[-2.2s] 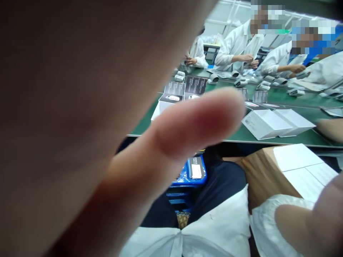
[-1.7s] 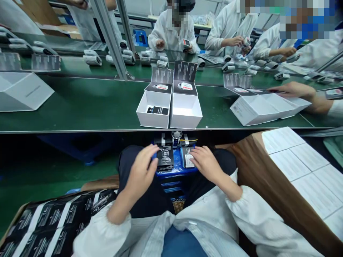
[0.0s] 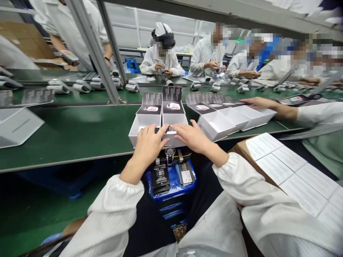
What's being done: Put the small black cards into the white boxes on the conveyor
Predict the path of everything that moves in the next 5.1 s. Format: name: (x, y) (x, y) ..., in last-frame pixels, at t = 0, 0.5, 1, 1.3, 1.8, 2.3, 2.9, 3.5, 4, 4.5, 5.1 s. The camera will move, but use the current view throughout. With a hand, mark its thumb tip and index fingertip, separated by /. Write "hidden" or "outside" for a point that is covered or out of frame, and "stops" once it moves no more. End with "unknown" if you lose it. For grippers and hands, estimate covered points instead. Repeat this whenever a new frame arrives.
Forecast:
white box with open lid: (145, 123) (142, 127) (90, 129) (87, 136) stops
white box with open lid: (175, 120) (169, 121) (125, 128) (121, 129) stops
white box with open lid: (210, 121) (199, 126) (154, 126) (151, 128) stops
white box with open lid: (230, 118) (219, 119) (179, 122) (176, 125) stops
white box with open lid: (248, 116) (237, 115) (201, 124) (199, 120) (199, 124) stops
white box with open lid: (263, 113) (252, 113) (222, 122) stops
small black cards: (171, 129) (127, 137) stops
small black cards: hidden hidden (160, 178) (160, 178) (161, 179) (166, 184) (149, 130) (152, 132) stops
small black cards: hidden hidden hidden hidden hidden hidden (159, 181) (162, 182) (181, 161) (175, 129) (175, 129)
small black cards: hidden hidden hidden hidden hidden hidden hidden hidden hidden (160, 178) (174, 185)
left hand: (165, 140)/(164, 129) (170, 138)/(161, 141) (118, 143)/(106, 149) (139, 147)/(136, 133) (154, 186)/(161, 173) (155, 191)/(166, 183) (155, 181)/(157, 171) (154, 191)/(165, 182) (175, 172)/(176, 161) (149, 195)/(160, 183) (164, 192)/(174, 184)
right hand: (177, 135)/(171, 128) (247, 113)/(244, 114) (208, 133)/(211, 135) (189, 132)/(191, 127) (185, 175)/(184, 170) (187, 179)/(188, 182) (157, 137)/(153, 131) (186, 182)/(187, 184) (190, 158)/(182, 155) (184, 180)/(183, 175) (185, 177)/(187, 179)

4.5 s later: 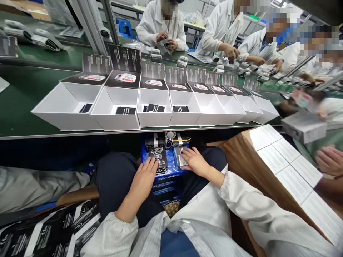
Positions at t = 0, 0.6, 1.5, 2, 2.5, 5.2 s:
small black cards: (158, 158) (174, 166) (203, 107) (203, 107) (203, 107) hidden
small black cards: hidden hidden (182, 152) (188, 147) (237, 91) hidden
left hand: (147, 173)/(159, 162) (165, 172)/(176, 165) (142, 172)/(154, 162) unknown
right hand: (182, 162)/(181, 157) (185, 159)/(187, 161) (184, 161)/(184, 158) (191, 158)/(190, 159) (246, 109)/(235, 106) (204, 136)/(202, 135)

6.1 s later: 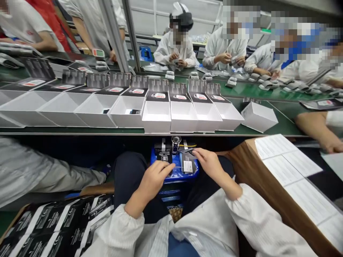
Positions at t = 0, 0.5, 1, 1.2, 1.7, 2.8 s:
small black cards: (186, 151) (154, 118) (157, 117) stops
small black cards: hidden (184, 163) (187, 161) (187, 159) (181, 108) (180, 115)
small black cards: hidden hidden hidden hidden (187, 161) (189, 145)
left hand: (166, 169)/(176, 163) (157, 164)/(160, 156) (157, 170)/(168, 164) (160, 166)/(172, 160) (165, 160)/(170, 150) (182, 159)/(185, 152)
right hand: (191, 156)/(188, 157) (164, 125)/(160, 120) (190, 169)/(188, 170) (187, 163)/(189, 166) (188, 118)/(183, 114) (208, 144)/(198, 139)

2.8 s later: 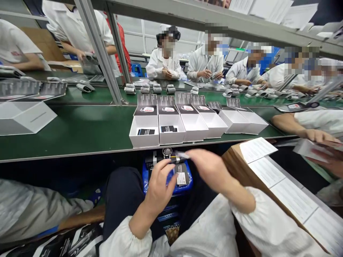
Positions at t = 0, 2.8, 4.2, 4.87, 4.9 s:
white box with open lid: (145, 128) (142, 122) hidden outside outside
white box with open lid: (171, 126) (169, 124) hidden (29, 131) (29, 131)
white box with open lid: (193, 124) (190, 123) hidden (74, 126) (74, 126)
white box with open lid: (213, 122) (211, 122) (112, 122) stops
white box with open lid: (234, 120) (234, 120) (198, 116) (143, 125) (142, 125)
white box with open lid: (253, 121) (253, 121) (220, 117) (167, 125) (167, 125)
white box with open lid: hidden (261, 118) (234, 117) (190, 124) (191, 125)
white box with open lid: hidden hidden (253, 118) (212, 121) (212, 122)
small black cards: (178, 158) (189, 126) hidden hidden hidden
left hand: (171, 174)/(173, 166) (158, 136)/(157, 125) (187, 129)/(187, 117) (152, 148)/(155, 139) (151, 153)/(155, 144)
right hand: (195, 156)/(185, 151) (209, 131)/(209, 133) (244, 119)/(241, 118) (197, 137)/(196, 131) (196, 140)/(194, 134)

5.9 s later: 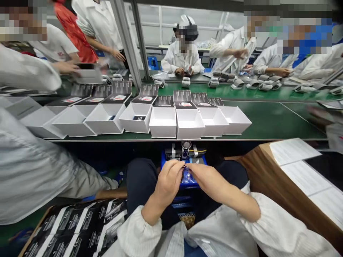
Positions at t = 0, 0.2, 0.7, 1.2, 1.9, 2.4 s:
small black cards: (185, 166) (167, 116) (164, 121) stops
small black cards: hidden (195, 168) (197, 163) (195, 169) (186, 123) (186, 123)
left hand: (178, 170)/(182, 161) (167, 164)/(168, 156) (168, 175)/(178, 167) unknown
right hand: (191, 169)/(183, 166) (178, 127)/(169, 122) (200, 174)/(201, 175) (195, 170)/(194, 170) (198, 176)/(197, 172) (200, 170)/(197, 170)

